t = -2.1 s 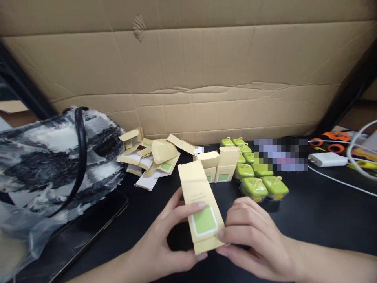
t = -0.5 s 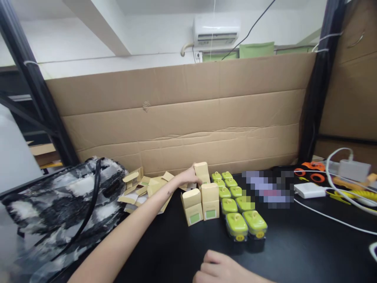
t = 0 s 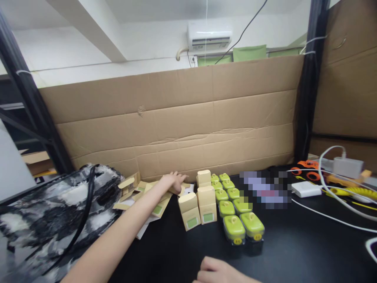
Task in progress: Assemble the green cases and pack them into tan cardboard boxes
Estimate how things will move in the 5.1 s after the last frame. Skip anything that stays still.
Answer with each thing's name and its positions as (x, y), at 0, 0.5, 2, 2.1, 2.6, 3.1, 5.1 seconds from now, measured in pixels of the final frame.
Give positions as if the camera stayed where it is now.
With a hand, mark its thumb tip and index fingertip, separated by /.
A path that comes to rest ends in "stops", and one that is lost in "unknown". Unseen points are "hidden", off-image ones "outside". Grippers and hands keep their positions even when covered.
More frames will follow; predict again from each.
tan cardboard box with green label: (182, 187) (172, 152) (167, 244) (167, 242) (170, 246) (174, 248) (192, 181)
left hand: (190, 183)/(191, 178) (172, 161)/(171, 155) (162, 259)/(171, 217) (162, 278)/(168, 221) outside/(174, 233) outside/(175, 246) (171, 185)/(171, 181)

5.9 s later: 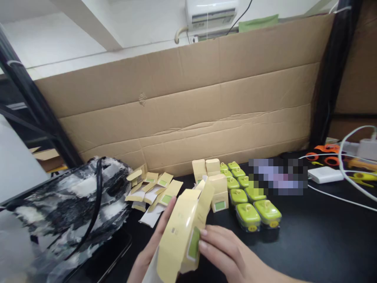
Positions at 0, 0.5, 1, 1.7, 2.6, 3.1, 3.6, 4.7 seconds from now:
tan cardboard box with green label: (184, 230) (193, 235) (194, 230) (196, 234) (193, 233) (178, 161) (186, 173) (186, 173)
tan cardboard box with green label: (164, 200) (164, 200) (164, 200) (164, 200) (164, 200) (164, 200) (164, 200) (191, 225)
right hand: (209, 265)/(196, 246) outside/(195, 258) (213, 271)/outside (214, 269)/(208, 268) (212, 271)/(203, 274) outside outside outside/(205, 235)

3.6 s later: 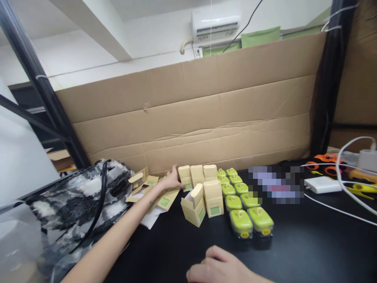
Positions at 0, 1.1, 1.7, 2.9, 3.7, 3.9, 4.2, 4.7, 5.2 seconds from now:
tan cardboard box with green label: (163, 202) (184, 226) (185, 233) (184, 236) (183, 234) (183, 235) (178, 231) (175, 184) (179, 190)
right hand: outside outside/(195, 234) (207, 270)/(196, 234) (203, 282)/(192, 258) (208, 265)/(201, 272) (206, 266)/(199, 262) (202, 262)/(193, 264) outside outside

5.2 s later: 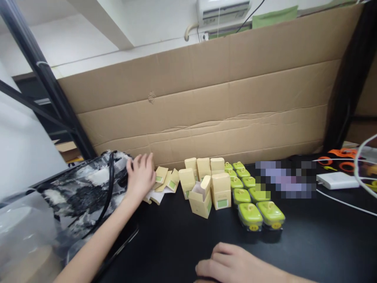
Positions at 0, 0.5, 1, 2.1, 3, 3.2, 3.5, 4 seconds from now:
tan cardboard box with green label: (142, 175) (151, 183) (202, 221) (189, 209) (199, 219) (199, 220) (200, 218) (197, 218)
left hand: (161, 169)/(159, 158) (149, 196)/(159, 187) unknown
right hand: outside/(196, 281) outside/(197, 244) (221, 248)/(216, 207) outside/(198, 250) (216, 258)/(212, 264) (213, 256)/(210, 254) (209, 258)/(207, 253) (213, 252)/(204, 247)

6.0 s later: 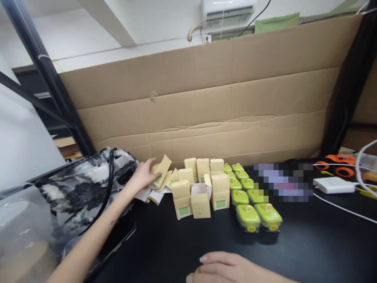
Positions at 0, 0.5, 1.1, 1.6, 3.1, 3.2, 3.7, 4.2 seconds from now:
tan cardboard box with green label: (161, 172) (179, 207) (193, 222) (197, 230) (167, 200) stops
tan cardboard box with green label: (172, 180) (172, 180) (172, 180) (172, 180) (172, 180) (172, 180) (168, 171) hidden
left hand: (160, 167)/(157, 160) (159, 206)/(176, 185) (189, 262)/(186, 213) (187, 281)/(186, 215) (163, 205)/(161, 183) (159, 190)/(157, 175) (166, 169)/(164, 164) unknown
right hand: outside (206, 269)/(202, 249) (216, 277)/(202, 269) (214, 261)/(204, 271) outside outside outside/(190, 277) (206, 267)/(194, 259)

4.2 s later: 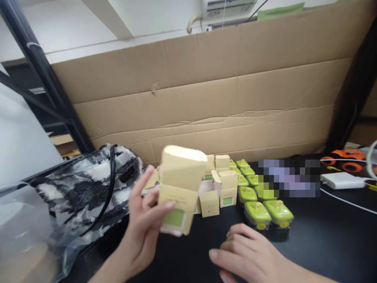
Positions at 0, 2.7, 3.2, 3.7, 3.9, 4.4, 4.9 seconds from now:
tan cardboard box with green label: (153, 179) (153, 179) (157, 178) (151, 142) hidden (202, 217) (204, 219)
right hand: (221, 270)/(207, 260) outside unknown

